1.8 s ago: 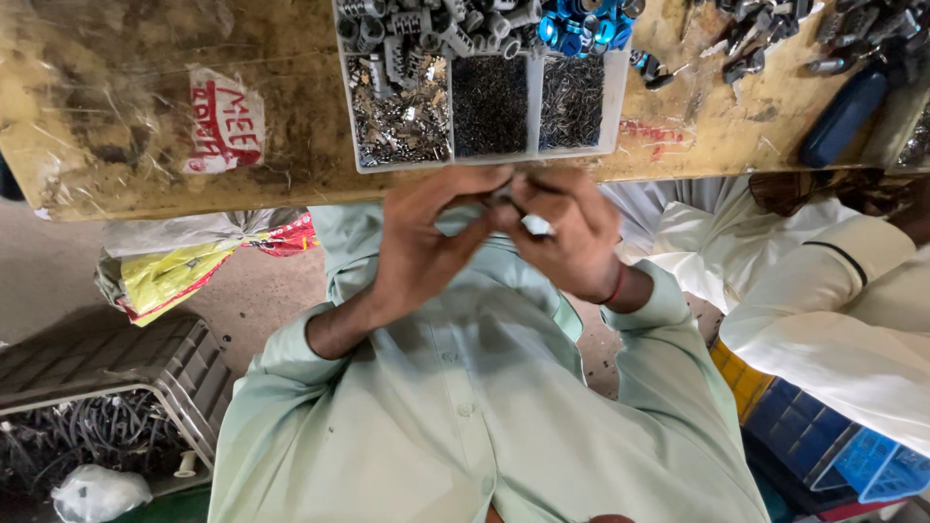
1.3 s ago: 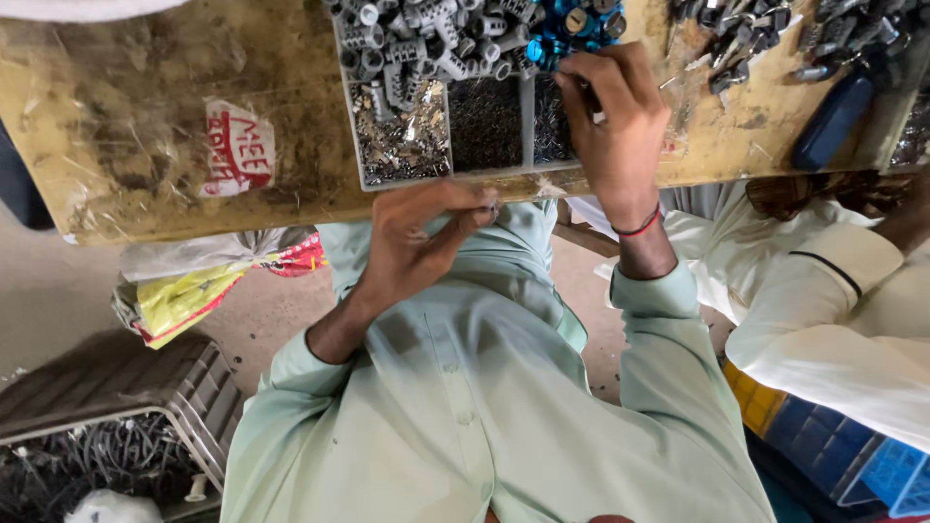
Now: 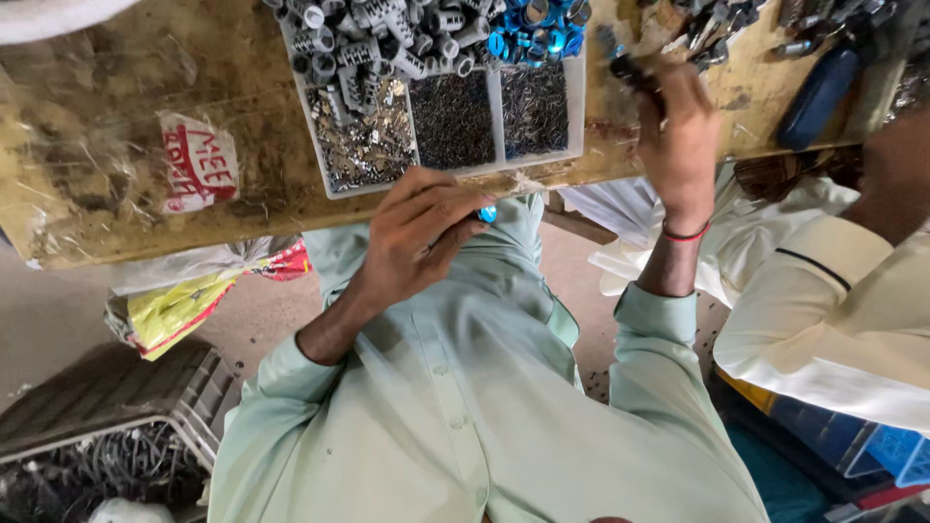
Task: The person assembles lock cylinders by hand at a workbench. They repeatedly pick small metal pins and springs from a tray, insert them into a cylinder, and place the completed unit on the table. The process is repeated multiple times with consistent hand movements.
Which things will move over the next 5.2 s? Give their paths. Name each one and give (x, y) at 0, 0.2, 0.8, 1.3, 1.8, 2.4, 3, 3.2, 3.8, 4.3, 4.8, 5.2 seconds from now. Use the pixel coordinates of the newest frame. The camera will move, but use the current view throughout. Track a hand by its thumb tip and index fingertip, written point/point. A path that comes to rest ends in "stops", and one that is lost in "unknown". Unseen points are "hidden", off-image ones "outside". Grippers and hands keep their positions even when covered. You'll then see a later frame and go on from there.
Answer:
black-headed keys: (628, 68) (646, 104) (465, 160) hidden hidden hidden hidden hidden hidden hidden hidden hidden
small metal lock shutter piece: hidden hidden hidden hidden hidden (427, 172) (474, 184) (475, 189) (471, 197) (466, 185) (487, 198) (490, 201)
left hand: (485, 222)/(488, 193) (487, 218)/(489, 191) (485, 220)/(480, 187) (402, 192)/(400, 184) (372, 149)/(361, 149) (427, 167)/(420, 153) (459, 184)/(471, 165) (461, 188)/(469, 172) (460, 202)/(464, 186) (460, 188)/(464, 176) (472, 201)/(476, 184) (475, 202)/(478, 188)
right hand: (644, 92)/(646, 57) (646, 115)/(656, 102) (488, 248)/(501, 186) (582, 83)/(591, 63) (470, 137)/(469, 114) (488, 136)/(489, 129) (486, 181)/(487, 178) (486, 188)/(487, 184) (488, 191)/(484, 161) (553, 130)/(562, 117) (498, 204)/(503, 194) (499, 206)/(508, 197)

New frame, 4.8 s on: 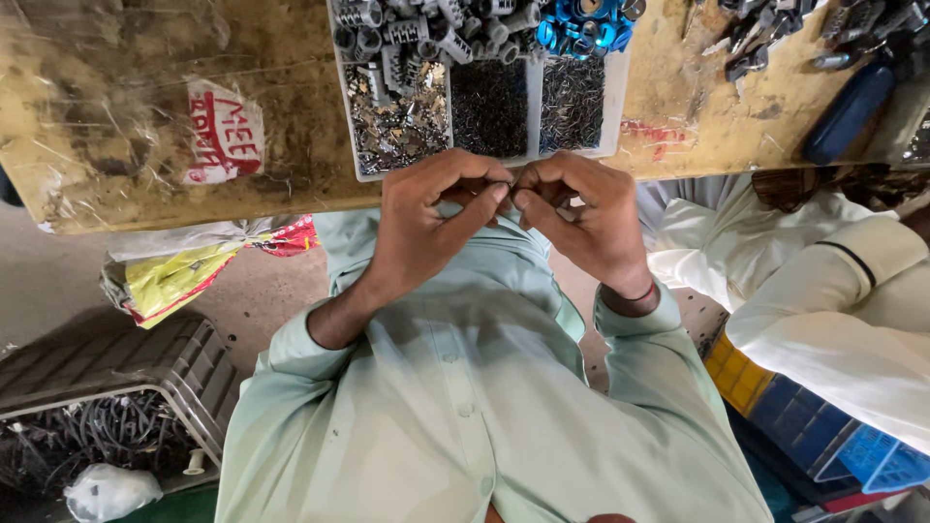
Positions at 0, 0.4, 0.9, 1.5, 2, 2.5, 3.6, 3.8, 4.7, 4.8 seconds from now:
small metal lock shutter piece: (511, 189) (514, 192) (499, 211) (502, 205) (506, 200) hidden hidden hidden hidden hidden
grey lock cylinder: hidden hidden hidden hidden (541, 49) (508, 177) (499, 184) (506, 198) hidden hidden
left hand: (496, 191)/(502, 174) (499, 193)/(504, 179) (493, 211)/(499, 205) (491, 208)/(496, 201) (495, 204)/(499, 196) (489, 192)/(483, 190) (489, 192)/(483, 174) (492, 207)/(499, 192) (499, 201)/(492, 170) (497, 202)/(493, 175)
right hand: (521, 196)/(527, 186) (521, 198)/(531, 190) (505, 217)/(511, 205) (512, 212)/(521, 186) (561, 55)/(577, 47) (503, 181)/(510, 159) (525, 184)/(514, 153) (568, 60)/(555, 39) (503, 187)/(518, 153) (502, 190)/(521, 158)

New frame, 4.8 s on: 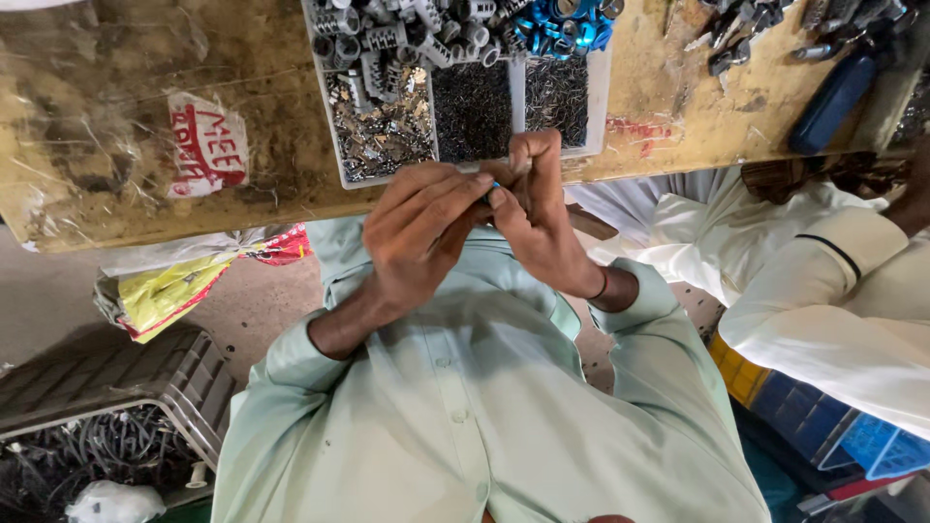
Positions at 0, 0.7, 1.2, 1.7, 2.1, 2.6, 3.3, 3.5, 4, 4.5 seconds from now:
blue lock cylinder cap: (493, 189) (461, 175) (448, 171) (457, 176) (492, 189) (505, 219) hidden hidden hidden hidden
black-headed keys: hidden hidden hidden (710, 28) (530, 184) (585, 131) (660, 57) hidden hidden hidden
left hand: (486, 205)/(480, 178) (459, 185)/(462, 157) (450, 181)/(448, 155) (452, 182)/(463, 155) (476, 204)/(492, 170) (484, 230)/(501, 199) (397, 148)/(389, 123) (378, 143)/(374, 132) (390, 143)/(381, 138) (388, 147)/(377, 142)
right hand: (491, 192)/(508, 159) (693, 22)/(683, 3) (692, 58)/(702, 39) (753, 15)/(746, 4) (529, 197)/(529, 162) (546, 216)/(499, 175) (654, 83)/(684, 37) (561, 108)/(565, 84) (484, 123)/(494, 113) (491, 121)/(497, 116)

